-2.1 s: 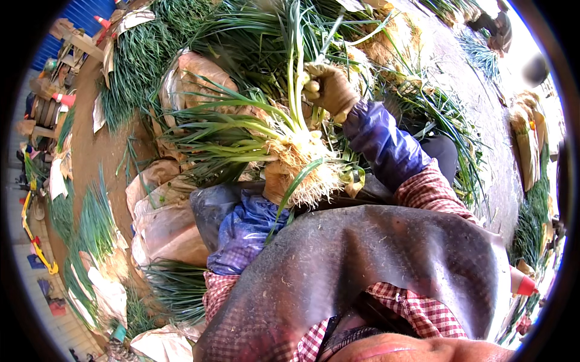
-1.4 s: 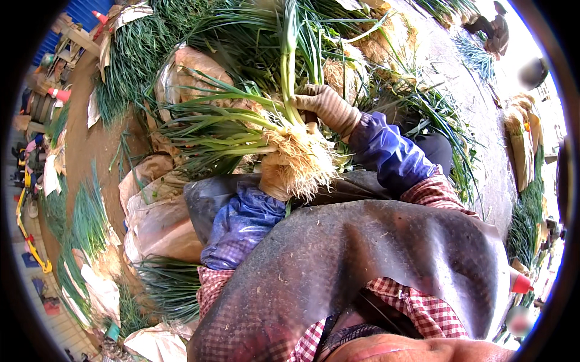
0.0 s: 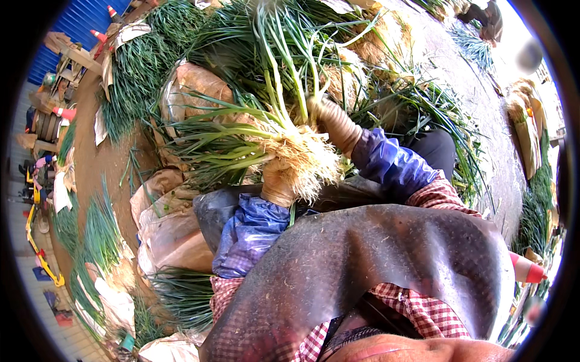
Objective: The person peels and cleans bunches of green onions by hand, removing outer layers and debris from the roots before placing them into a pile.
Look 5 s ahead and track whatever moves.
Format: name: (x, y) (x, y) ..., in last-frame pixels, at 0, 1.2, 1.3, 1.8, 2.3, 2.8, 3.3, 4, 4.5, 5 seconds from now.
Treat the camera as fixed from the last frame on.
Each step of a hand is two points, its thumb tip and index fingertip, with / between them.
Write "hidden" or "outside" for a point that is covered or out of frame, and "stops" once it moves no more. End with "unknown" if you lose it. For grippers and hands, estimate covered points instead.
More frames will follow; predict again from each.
bunch of green onions: (258, 127) (259, 135) (261, 136) (264, 134) (267, 136) (265, 138) (267, 135) (273, 137) (293, 144) (304, 108)
loose green onion leaf: hidden hidden hidden hidden hidden (270, 183) (295, 264) (295, 264) (295, 264) hidden
left hand: (284, 164)/(302, 134) (283, 161)/(300, 137) (284, 160)/(301, 136) (294, 159)/(299, 138) (306, 159)/(311, 138) (290, 159)/(307, 139) (297, 163)/(308, 140) (299, 161)/(312, 142) (356, 158)/(364, 152) (318, 137)/(321, 132)
right hand: (311, 101)/(300, 105) (301, 94)/(295, 96) (296, 117)/(292, 122) (342, 132)/(339, 122) (311, 76)/(309, 73) (336, 161)/(332, 161) (312, 119)/(300, 106) (322, 130)/(317, 113) (344, 180)/(341, 135) (386, 100)/(371, 82)

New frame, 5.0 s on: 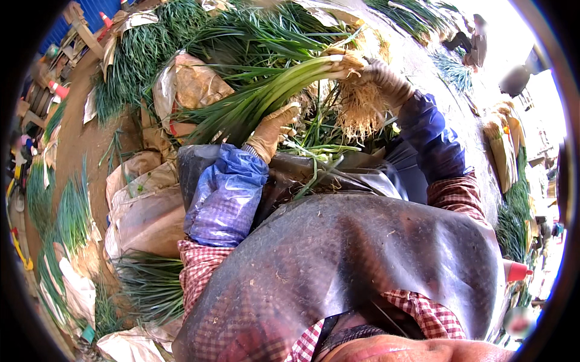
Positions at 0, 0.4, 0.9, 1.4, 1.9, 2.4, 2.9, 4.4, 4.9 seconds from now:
bunch of green onions: (285, 83) (268, 84) (235, 78) (254, 64) (226, 20) (248, 43) (89, 86) (258, 146) (244, 171)
left hand: (295, 107)/(298, 108) (264, 76)/(309, 70) (250, 38)/(265, 40) (266, 28)/(279, 21) outside (217, 18)/(245, 5) (97, 131)/(123, 104) (248, 219)/(252, 204) (225, 247)/(230, 233)
right hand: (355, 79)/(343, 66) (340, 94)/(331, 74) (286, 74)/(292, 31) (305, 104)/(302, 81) (370, 150)/(362, 154) (261, 101)/(248, 84) (334, 103)/(329, 73) (320, 126)/(310, 105) (370, 99)/(365, 94)

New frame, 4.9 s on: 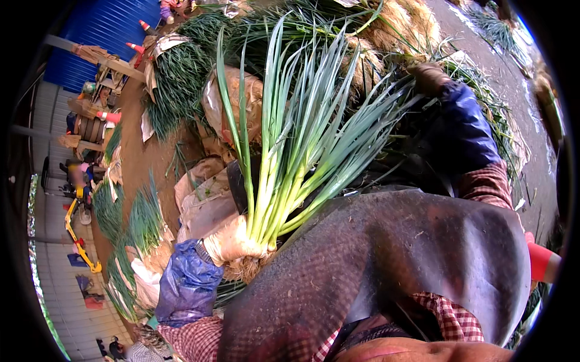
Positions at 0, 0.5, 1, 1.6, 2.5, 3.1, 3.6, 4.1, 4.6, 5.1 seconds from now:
bunch of green onions: (285, 181) (288, 195) (278, 209) (255, 217) (219, 214) (218, 217) (234, 217) (228, 227) (231, 220) (216, 217)
left hand: (270, 252)/(275, 238) (258, 268)/(267, 258) (243, 276)/(249, 263) (189, 260)/(190, 232) (171, 224)/(173, 197) (175, 222)/(177, 196) (181, 241)/(180, 216) (169, 254)/(166, 227) (203, 286)/(202, 271) (185, 279)/(186, 265)
right hand: (411, 82)/(405, 76) (350, 122)/(364, 121) (368, 59)/(348, 24) (424, 99)/(422, 97) (251, 191)/(255, 186) (242, 203)/(233, 201) (345, 112)/(346, 108) (281, 168)/(277, 163) (411, 63)/(406, 56) (282, 183)/(240, 170)

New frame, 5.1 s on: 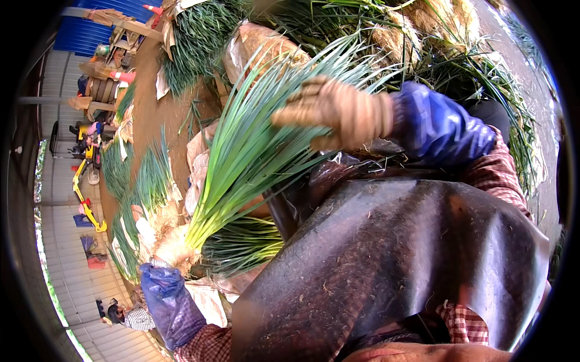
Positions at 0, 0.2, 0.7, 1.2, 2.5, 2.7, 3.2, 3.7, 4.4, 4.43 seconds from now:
bunch of green onions: (231, 176) (230, 184) (176, 242) (208, 255) (241, 238) (233, 218) stops
left hand: (191, 241)/(194, 227) (173, 240)/(172, 226) (198, 275)/(196, 268) (206, 252)/(211, 241) (286, 208)/(286, 207) (291, 208)/(288, 211) (186, 208)/(170, 213) (301, 55)/(282, 31) (306, 73)/(298, 53) (309, 71)/(300, 51)
right hand: (316, 141)/(272, 118) (338, 114)/(308, 103) (426, 69)/(415, 58) (426, 74)/(418, 67) (420, 102)/(419, 101) (428, 109)/(423, 105) (369, 120)/(359, 113) (379, 104)/(379, 95) (487, 113)/(491, 118) (488, 114)/(491, 118)

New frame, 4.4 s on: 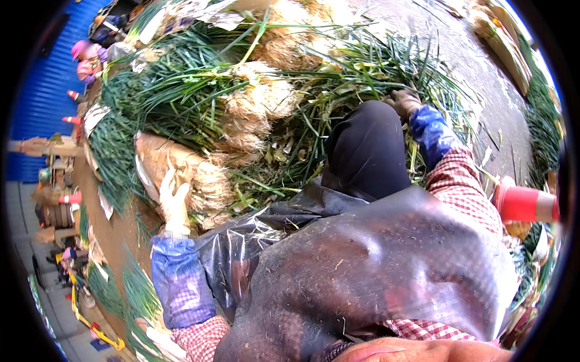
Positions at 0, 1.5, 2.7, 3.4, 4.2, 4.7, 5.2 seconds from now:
single green onion: hidden (229, 73) (211, 145) (193, 160) (183, 182) (191, 165) (178, 170)
left hand: (187, 185)/(175, 168) (240, 170)/(244, 161) (233, 170)/(243, 164) (207, 171)/(226, 163) (175, 177)/(175, 168) (204, 164)/(210, 151) (208, 171)/(213, 163)
right hand: (386, 100)/(392, 99) (284, 41)/(279, 46) (218, 145)/(219, 147) (209, 166)/(207, 160) (279, 159)/(272, 140) (225, 198)/(228, 197) (251, 60)/(240, 55)

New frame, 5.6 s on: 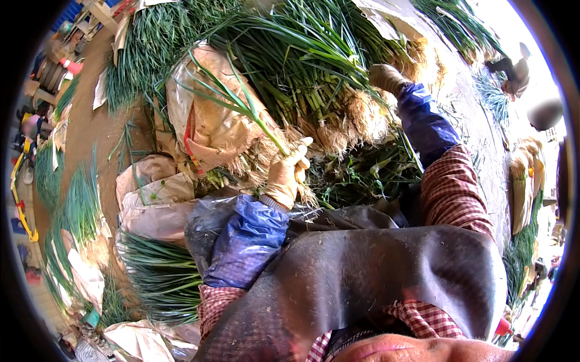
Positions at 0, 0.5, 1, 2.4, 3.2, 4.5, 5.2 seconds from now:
single green onion: (260, 122) (264, 139) (267, 139) (282, 138) (285, 127) (280, 130) (271, 123)
green onion with long leaves: (353, 72) (309, 119) (378, 200) (317, 156) (327, 158) (339, 132) (350, 135)
left hand: (302, 148)/(308, 143) (298, 147)/(303, 147) (293, 139)/(302, 133) (322, 162)/(324, 158) (325, 166)/(325, 156) (311, 164)/(317, 158) (310, 162)/(308, 157)
right hand: (373, 81)/(373, 81) (318, 154)/(312, 142) (354, 140)/(357, 130) (322, 121)/(321, 118) (331, 129)/(323, 129) (313, 154)/(309, 150) (337, 113)/(327, 116)

